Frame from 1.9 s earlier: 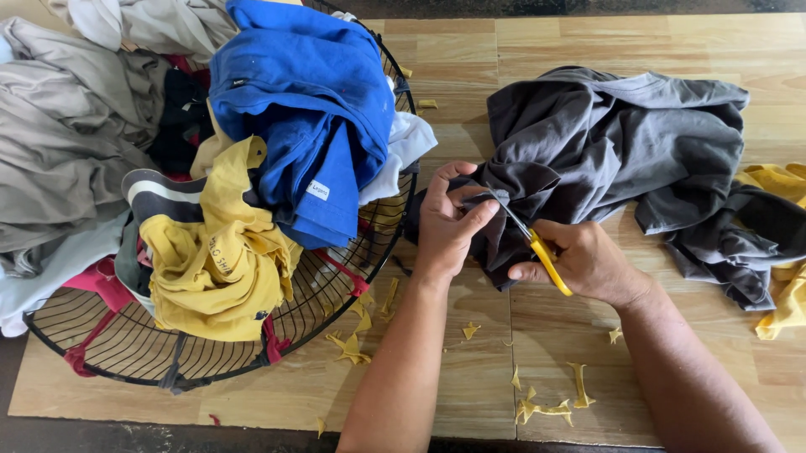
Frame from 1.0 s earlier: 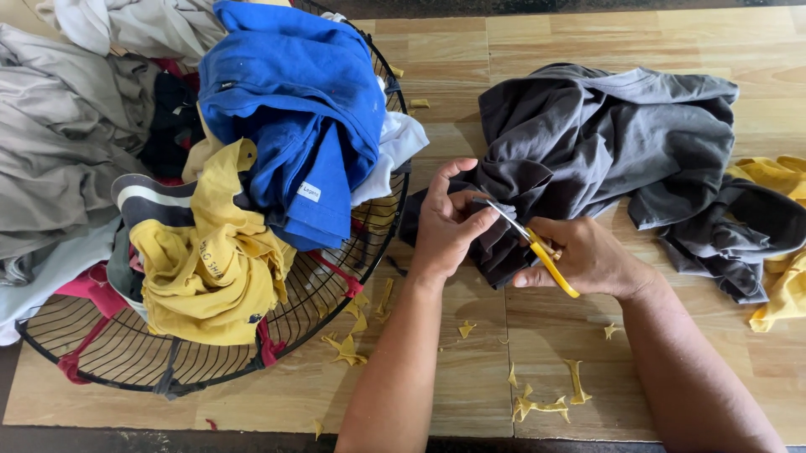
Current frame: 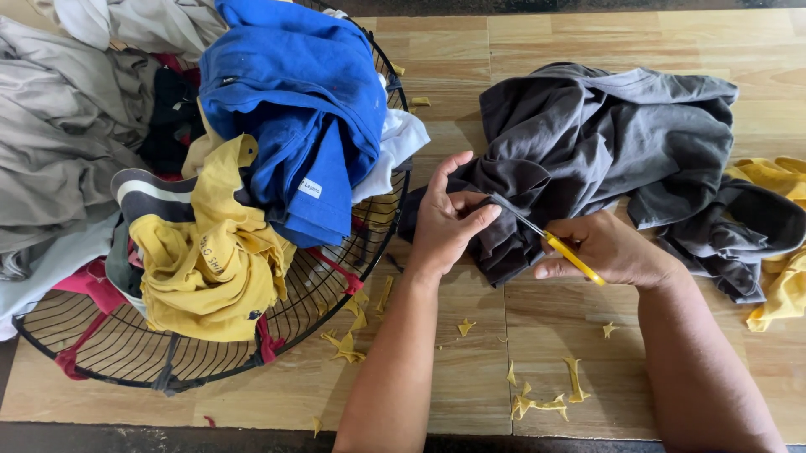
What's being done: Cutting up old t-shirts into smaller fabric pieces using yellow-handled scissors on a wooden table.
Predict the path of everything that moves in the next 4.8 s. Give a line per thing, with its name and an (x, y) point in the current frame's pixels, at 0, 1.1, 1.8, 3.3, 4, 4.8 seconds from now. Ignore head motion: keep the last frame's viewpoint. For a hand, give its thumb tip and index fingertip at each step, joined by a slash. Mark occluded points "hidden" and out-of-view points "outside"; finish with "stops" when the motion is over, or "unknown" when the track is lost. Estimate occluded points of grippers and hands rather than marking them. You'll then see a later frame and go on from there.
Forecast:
yellow-handled scissors: (547, 237) (558, 241) (555, 241) (555, 250) (594, 192) (581, 202)
left hand: (495, 215)/(468, 155) (499, 224)/(468, 152) (501, 231)/(474, 153) (497, 244)/(478, 159) (517, 202)/(497, 169) (519, 206)/(470, 161)
right hand: (538, 275)/(554, 260) (553, 281)/(567, 263) (554, 287)/(551, 252) (558, 291)/(561, 266) (527, 213)/(549, 187) (529, 225)/(540, 176)

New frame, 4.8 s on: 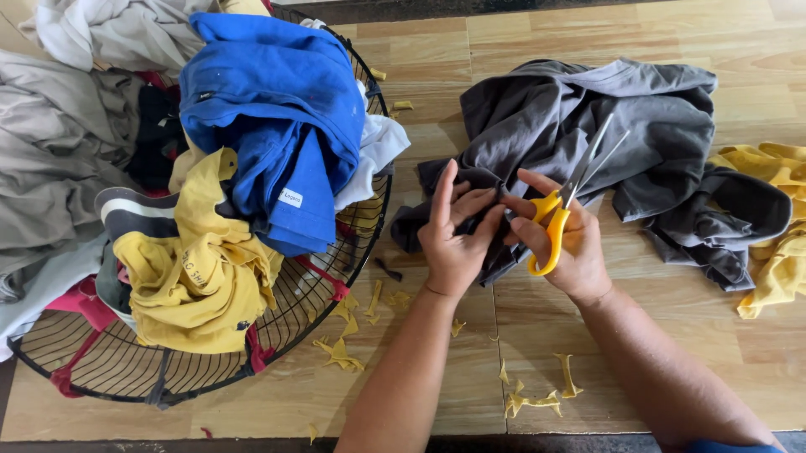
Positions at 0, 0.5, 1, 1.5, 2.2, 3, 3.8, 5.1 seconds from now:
yellow-handled scissors: (565, 199) (574, 195) (583, 195) (585, 195) (526, 230) (528, 226) (525, 229) (556, 199)
left hand: (505, 205)/(452, 163) (499, 217)/(472, 168) (527, 230)/(519, 198) (499, 213)/(506, 204) (483, 214)/(483, 209) (485, 224)/(483, 212) (484, 226)/(479, 216) (506, 229)/(499, 215)
right hand: (515, 224)/(524, 175) (510, 220)/(530, 177) (516, 213)/(536, 184) (517, 214)/(539, 178) (512, 273)/(512, 203) (530, 264)/(526, 214) (524, 272)/(521, 217) (504, 226)/(518, 188)

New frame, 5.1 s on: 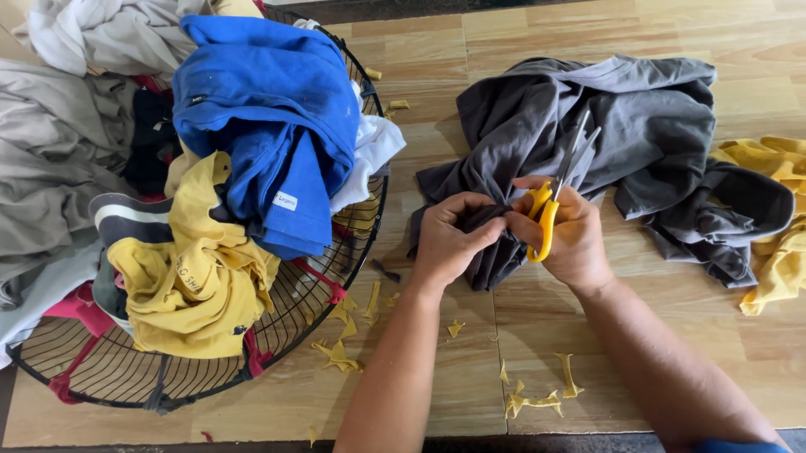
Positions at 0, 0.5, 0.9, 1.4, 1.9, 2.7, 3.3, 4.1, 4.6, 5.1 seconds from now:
yellow-handled scissors: (554, 195) (549, 201) (546, 203) (549, 204) (552, 203) (531, 231) (565, 193) (583, 185) (561, 194) (516, 242)
left hand: (505, 227)/(498, 212) (509, 231)/(516, 187) (464, 212)/(481, 197) (490, 225)/(503, 210) (490, 224)/(496, 205) (494, 213)/(491, 203) (496, 227)/(480, 182) (530, 225)/(515, 213) (497, 209)/(493, 207) (473, 211)/(465, 158)
right hand: (503, 223)/(516, 185) (503, 224)/(517, 181) (502, 232)/(516, 183) (515, 235)/(522, 175) (516, 235)/(525, 172) (508, 221)/(515, 189) (510, 227)/(521, 170) (518, 211)/(531, 182) (503, 221)/(514, 185) (503, 289)/(502, 232)

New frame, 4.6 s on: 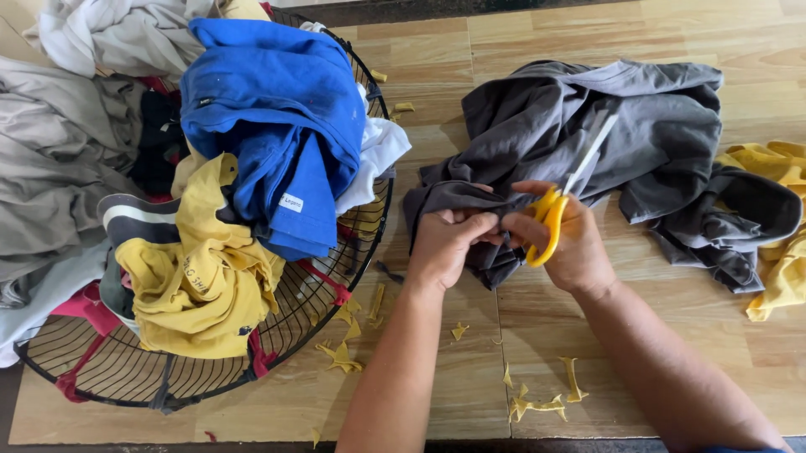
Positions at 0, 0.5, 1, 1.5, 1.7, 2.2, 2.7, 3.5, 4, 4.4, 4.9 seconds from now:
yellow-handled scissors: (564, 196) (518, 244) (518, 245) (514, 247) (513, 250) (508, 252) (505, 251) (508, 238) (555, 210) (576, 198) (567, 200)
left hand: (499, 211)/(495, 209) (475, 213)/(467, 159) (484, 219)/(464, 159) (482, 226)/(463, 161) (476, 230)/(454, 160) (470, 237)/(455, 167) (476, 238)/(464, 169) (476, 227)/(458, 165) (502, 214)/(492, 197) (484, 195)/(488, 214) (467, 197)/(480, 215)
right hand: (505, 223)/(516, 187) (505, 291)/(504, 234) (499, 292)/(509, 240) (499, 293)/(515, 260) (496, 289)/(527, 268) (494, 295)/(517, 263) (492, 291)/(514, 248) (498, 288)/(511, 241) (501, 222)/(519, 192) (511, 215)/(528, 193) (502, 221)/(517, 199)

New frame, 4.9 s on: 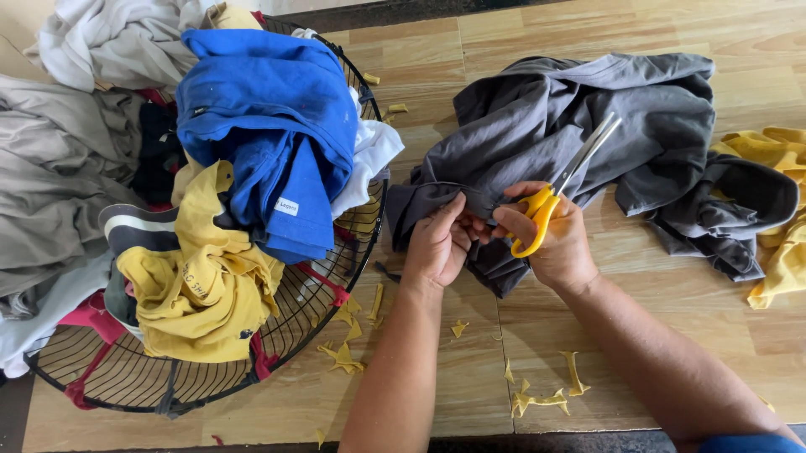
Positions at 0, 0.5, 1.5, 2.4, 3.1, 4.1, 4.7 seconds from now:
yellow-handled scissors: (555, 194) (602, 162) (596, 162) (584, 173) (643, 142) (582, 173) (548, 206)
left hand: (458, 195)/(472, 212) (397, 183)/(430, 165) (558, 299)/(522, 301) (520, 242)/(518, 191) (480, 212)/(490, 190) (431, 208)/(397, 146) (500, 217)/(498, 203)
right hand: (492, 218)/(507, 195) (569, 204)/(560, 171) (534, 208)/(548, 181) (551, 226)/(533, 182) (616, 162)/(612, 138) (538, 220)/(541, 185) (504, 224)/(513, 190)

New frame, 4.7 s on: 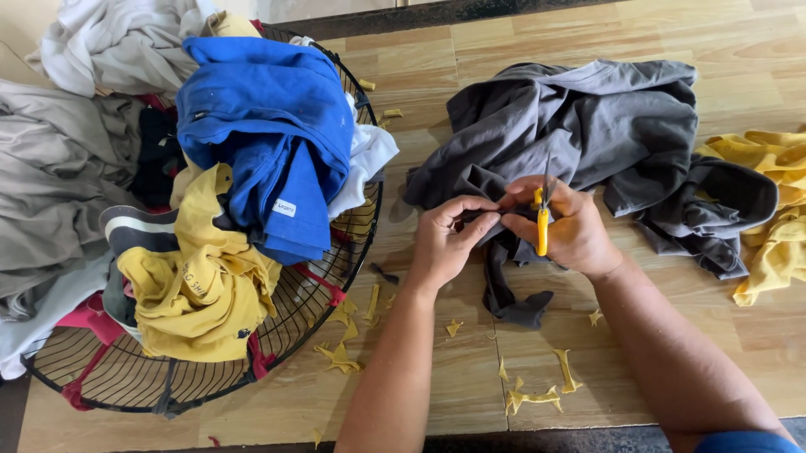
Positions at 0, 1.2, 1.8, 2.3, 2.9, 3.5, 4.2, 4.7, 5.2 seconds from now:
yellow-handled scissors: (544, 208) (566, 192) (561, 195) (555, 192) (499, 239) (493, 231) (497, 229) (501, 232) (506, 228)
left hand: (496, 219)/(495, 205) (501, 217)/(493, 226) (493, 219)/(495, 225) (504, 230)/(502, 229) (463, 195)/(459, 201) (463, 192)/(450, 185) (450, 190)/(430, 178) (462, 195)/(435, 176) (463, 198)/(432, 174)
right hand: (500, 226)/(509, 192) (513, 226)/(521, 192) (510, 220)/(521, 190) (504, 221)/(514, 181) (478, 279)/(483, 217) (472, 268)/(487, 226) (481, 258)/(512, 239) (481, 271)/(507, 232) (490, 262)/(521, 236)

